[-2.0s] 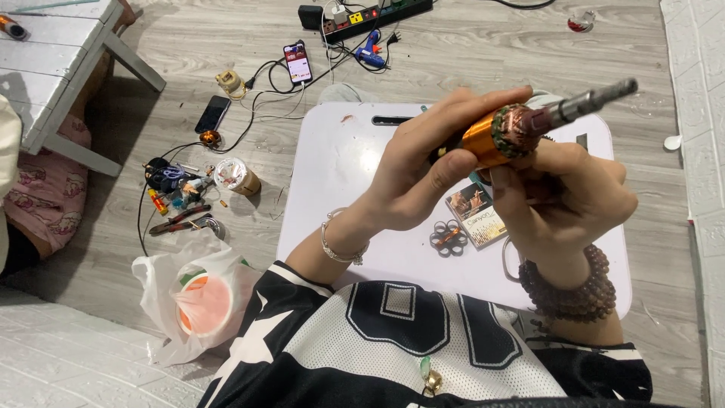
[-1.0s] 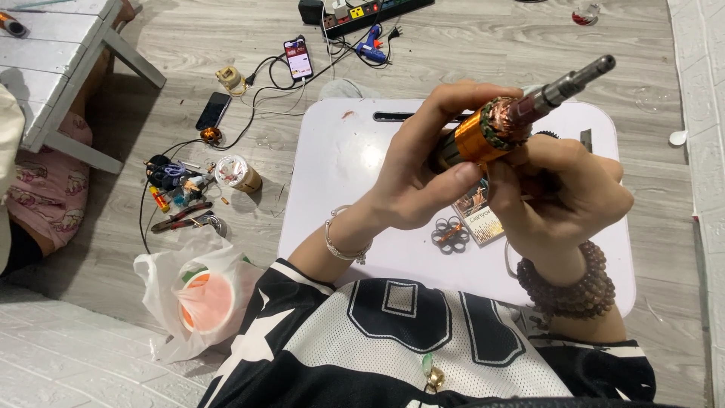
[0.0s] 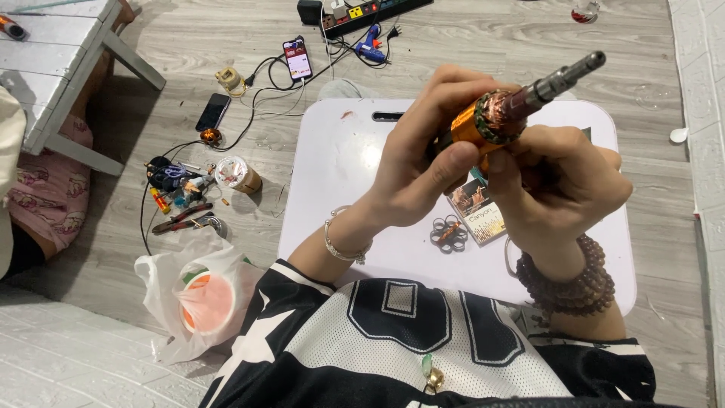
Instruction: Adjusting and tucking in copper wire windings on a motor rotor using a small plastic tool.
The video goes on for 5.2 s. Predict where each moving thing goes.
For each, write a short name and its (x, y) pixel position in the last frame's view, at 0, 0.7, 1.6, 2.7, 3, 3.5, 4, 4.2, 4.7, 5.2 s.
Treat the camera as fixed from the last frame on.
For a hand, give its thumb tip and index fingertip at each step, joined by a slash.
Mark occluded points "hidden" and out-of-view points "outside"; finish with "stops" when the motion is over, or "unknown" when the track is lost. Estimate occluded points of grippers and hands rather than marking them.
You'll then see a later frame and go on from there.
black ringed bobbin with copper wire: (449, 233) (449, 233) (449, 233) (449, 233) (449, 233) (454, 235) (455, 233) (463, 232) (462, 232) (471, 229)
left hand: (473, 150)/(499, 93) (476, 176)/(504, 96) (456, 162)/(506, 87) (462, 170)/(495, 90) (468, 169)/(501, 97) (470, 140)/(498, 81) (472, 161)/(503, 84) (471, 160)/(504, 84) (475, 174)/(491, 89) (472, 175)/(509, 104)
right hand: (490, 156)/(510, 145) (484, 172)/(507, 151) (491, 162)/(508, 142) (486, 168)/(504, 156) (491, 162)/(512, 151) (498, 161)/(516, 145) (495, 168)/(514, 153) (493, 168)/(512, 157) (483, 173)/(500, 160) (494, 170)/(514, 154)

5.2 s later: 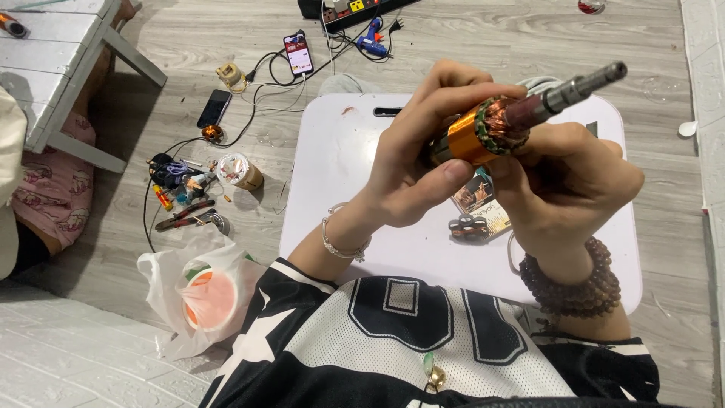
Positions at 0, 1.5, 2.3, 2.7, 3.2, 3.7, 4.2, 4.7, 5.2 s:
black ringed bobbin with copper wire: (469, 228) (450, 228) (448, 224) (448, 224) (452, 221) stops
left hand: (469, 173)/(506, 99) (466, 147)/(501, 83) (447, 136)/(490, 88) (480, 157)/(492, 89) (449, 142)/(483, 92) (452, 134)/(501, 86) (467, 163)/(492, 89) (466, 160)/(494, 86) (467, 149)/(501, 86)
right hand: (493, 166)/(513, 150) (492, 159)/(510, 147) (487, 161)/(508, 145) (482, 163)/(506, 148) (477, 178)/(502, 149) (491, 162)/(509, 144) (486, 167)/(505, 151) (493, 162)/(511, 149) (487, 159)/(510, 145)

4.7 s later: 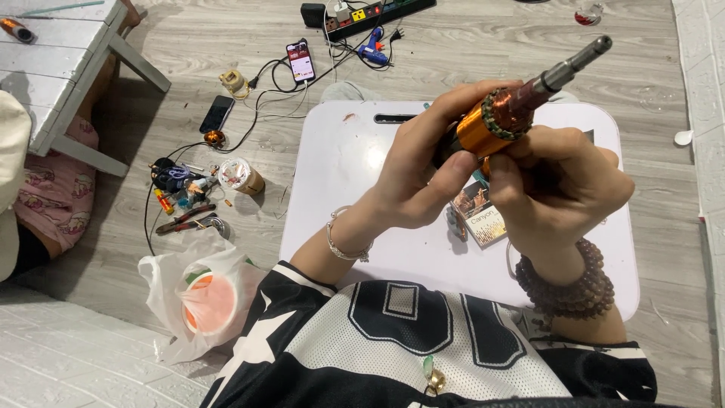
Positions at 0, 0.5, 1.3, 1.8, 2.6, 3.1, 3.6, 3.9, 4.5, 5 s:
copper-wound motor rotor: (495, 121) (490, 121) (501, 109) (480, 99) (480, 77) (472, 71) (475, 71) (476, 71) (478, 74) (482, 90)
left hand: (471, 163)/(500, 91) (474, 151)/(507, 91) (477, 146)/(505, 72) (466, 127)/(484, 69) (465, 84)/(488, 45) (337, 34)/outside (349, 44)/(371, 2) (332, 46)/outside (400, 68)/outside (470, 134)/(484, 63)
right hand: (496, 166)/(515, 153) (491, 163)/(513, 149) (502, 148)/(518, 137) (485, 142)/(504, 127) (509, 124)/(496, 92) (486, 93)/(488, 87) (490, 94)/(492, 83) (490, 95)/(492, 84) (494, 99)/(494, 84) (489, 126)/(496, 118)

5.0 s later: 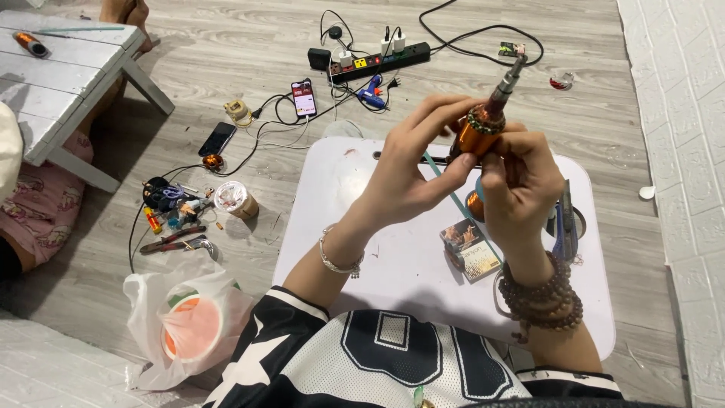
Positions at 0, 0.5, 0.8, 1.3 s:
copper-wound motor rotor: (481, 127) (478, 141) (469, 141) (464, 151)
left hand: (470, 163)/(485, 105) (489, 171)/(484, 115) (473, 167)/(475, 122) (466, 177)/(470, 136)
right hand: (486, 158)/(492, 152) (472, 167)/(492, 163) (474, 173)/(486, 164) (472, 182)/(480, 170)

